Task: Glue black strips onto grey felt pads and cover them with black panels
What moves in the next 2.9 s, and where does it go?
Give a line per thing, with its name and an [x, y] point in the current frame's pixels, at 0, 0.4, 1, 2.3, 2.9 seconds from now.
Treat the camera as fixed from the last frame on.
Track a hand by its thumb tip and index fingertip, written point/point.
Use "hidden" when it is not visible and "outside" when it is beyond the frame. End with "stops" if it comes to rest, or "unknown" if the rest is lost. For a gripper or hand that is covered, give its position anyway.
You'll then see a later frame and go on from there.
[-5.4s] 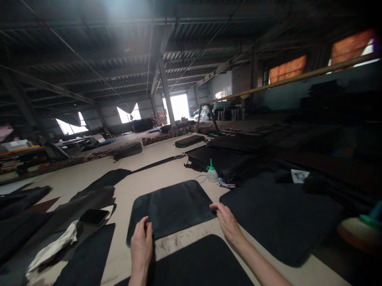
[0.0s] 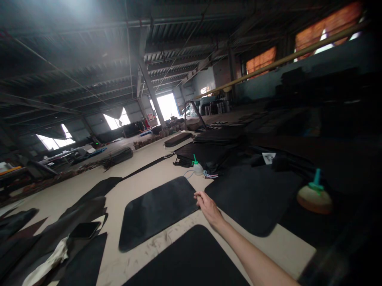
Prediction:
right hand: [199, 197]/[195, 196] [199, 199]/[194, 197] [195, 206]/[192, 204] stops

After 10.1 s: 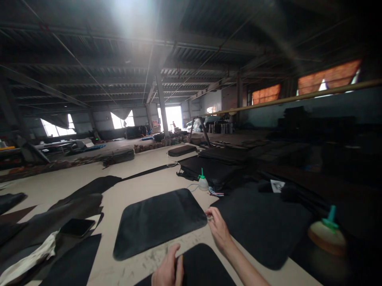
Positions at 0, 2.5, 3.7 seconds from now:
amber glue bottle with green nozzle: [328, 237] [328, 237] [323, 231]
left hand: [179, 258]/[178, 246] outside [210, 224]/[206, 219]
right hand: [212, 223]/[205, 213] [326, 259]/[349, 247] [308, 232]/[334, 232]

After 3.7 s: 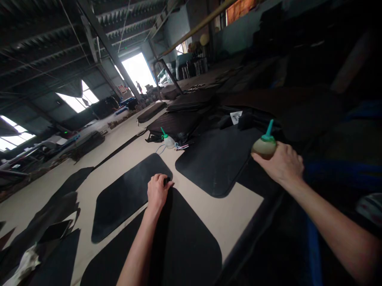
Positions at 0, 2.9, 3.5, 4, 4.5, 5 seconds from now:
amber glue bottle with green nozzle: [264, 149] outside outside outside outside outside
right hand: [254, 153]/[275, 144] outside outside outside outside outside

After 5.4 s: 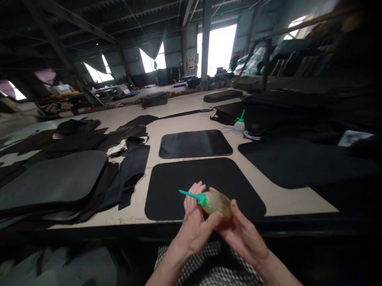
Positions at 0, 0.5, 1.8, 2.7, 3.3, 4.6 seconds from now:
amber glue bottle with green nozzle: [215, 205] [185, 188] [162, 168] [243, 155] [288, 175] [183, 204]
left hand: [220, 216]/[207, 188] [198, 218]/[189, 196] [194, 215]/[187, 194] [192, 211]/[191, 196] [192, 213]/[192, 197] [132, 201]/[135, 190]
right hand: [228, 199]/[212, 192] [185, 188]/[184, 177] [160, 172]/[161, 161] [237, 156]/[242, 148] [280, 176]/[283, 164] [178, 207]/[181, 193]

